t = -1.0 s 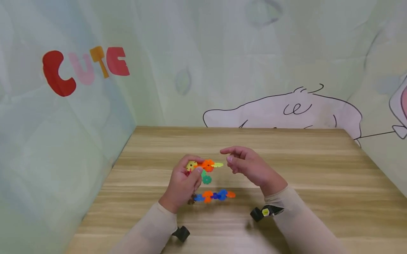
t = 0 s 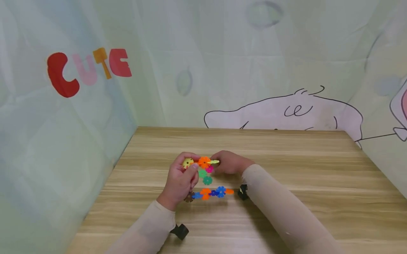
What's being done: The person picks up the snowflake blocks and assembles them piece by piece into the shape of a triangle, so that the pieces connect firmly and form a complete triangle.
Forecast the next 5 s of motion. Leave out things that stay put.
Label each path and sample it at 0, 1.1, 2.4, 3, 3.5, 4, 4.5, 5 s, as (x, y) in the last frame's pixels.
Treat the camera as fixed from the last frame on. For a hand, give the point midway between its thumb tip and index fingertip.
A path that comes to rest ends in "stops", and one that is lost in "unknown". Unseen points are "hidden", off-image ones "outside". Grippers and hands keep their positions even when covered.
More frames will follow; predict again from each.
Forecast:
pink snowflake block: (210, 169) (219, 161) stops
dark green snowflake block: (207, 181) (207, 181) (207, 181) (207, 181) (207, 181) (207, 181) (214, 178) (217, 178)
right hand: (203, 167) (209, 161) (211, 159) (209, 159) (209, 160) (203, 181) (207, 177) (211, 178)

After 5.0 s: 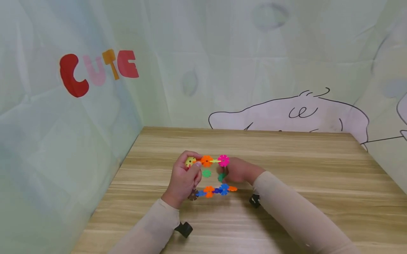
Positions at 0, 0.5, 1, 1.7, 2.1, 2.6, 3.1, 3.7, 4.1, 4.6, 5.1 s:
dark green snowflake block: (221, 178) (231, 156) stops
light green snowflake block: (207, 173) (207, 173) (207, 173) (207, 173) (207, 173) (207, 173) (207, 173) (207, 173) (209, 177) (212, 179) (214, 177)
right hand: (215, 179) (221, 157) (224, 158) (223, 158) (222, 159) (222, 154) (212, 159) (199, 174) (202, 177) (205, 179) (208, 177)

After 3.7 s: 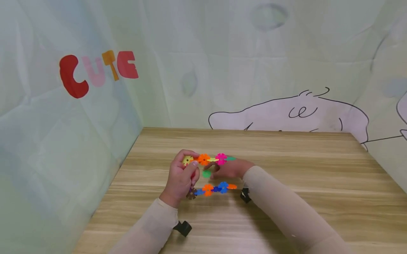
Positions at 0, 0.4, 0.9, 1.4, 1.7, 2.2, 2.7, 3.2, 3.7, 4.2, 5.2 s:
light green snowflake block: (207, 174) (209, 177) (213, 179) (214, 177) (224, 166) (244, 150) (243, 152) (240, 155) (240, 155) (240, 154) (244, 153)
right hand: (199, 174) (202, 177) (206, 179) (208, 178) (216, 164) (236, 150) (234, 152) stops

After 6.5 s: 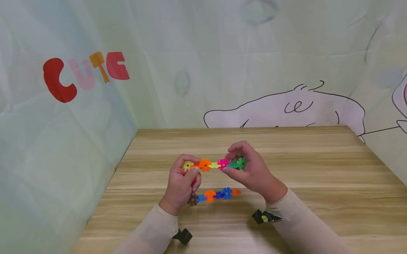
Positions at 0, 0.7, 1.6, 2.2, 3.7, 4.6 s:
multicolored snowflake block assembly: (209, 181) (210, 182) (197, 167) (202, 168) (215, 170) (219, 169)
pink snowflake block: (223, 164) (225, 165) (205, 146) (214, 151) (223, 153) (224, 152)
dark green snowflake block: (233, 165) (236, 165) (215, 143) (224, 148) (231, 149) (231, 147)
light green snowflake block: (242, 163) (243, 162) (222, 140) (231, 145) (238, 145) (237, 142)
left hand: (192, 164) (194, 166) (174, 155) (183, 157) (195, 164) (199, 163)
right hand: (219, 160) (223, 161) (216, 165) (219, 152) (224, 147) (226, 144)

